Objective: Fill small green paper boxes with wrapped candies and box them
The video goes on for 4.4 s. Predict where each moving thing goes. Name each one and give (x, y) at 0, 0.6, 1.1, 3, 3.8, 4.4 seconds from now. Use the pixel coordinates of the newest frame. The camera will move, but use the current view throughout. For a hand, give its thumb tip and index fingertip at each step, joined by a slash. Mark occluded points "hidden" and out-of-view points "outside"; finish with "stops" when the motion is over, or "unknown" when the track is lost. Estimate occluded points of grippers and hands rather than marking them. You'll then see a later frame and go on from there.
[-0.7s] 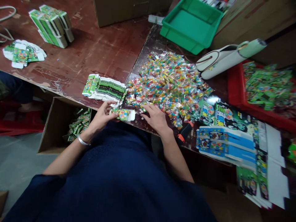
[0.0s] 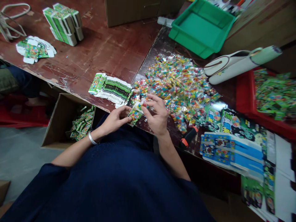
small green paper box: (97, 83) (97, 83) (97, 83) (99, 79) (135, 109) (132, 114)
left hand: (134, 119)/(133, 113) (132, 118)/(131, 104) (135, 118)/(129, 107) (101, 83)/(93, 81) (136, 118)/(137, 105) (135, 114)/(132, 112)
right hand: (143, 107)/(143, 106) (141, 108)/(136, 105) (137, 109)/(139, 107) (137, 111)/(136, 111) (143, 109)/(138, 106) (137, 112)/(138, 112)

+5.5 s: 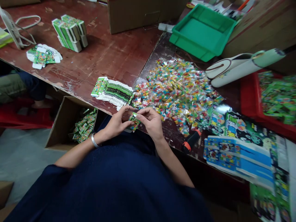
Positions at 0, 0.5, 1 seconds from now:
small green paper box: (135, 121) (134, 124) (128, 124)
left hand: (135, 124)/(134, 111) (136, 123)/(136, 114) (132, 122)/(124, 115)
right hand: (137, 114)/(140, 115) (140, 113)/(141, 119) (130, 122)/(132, 111)

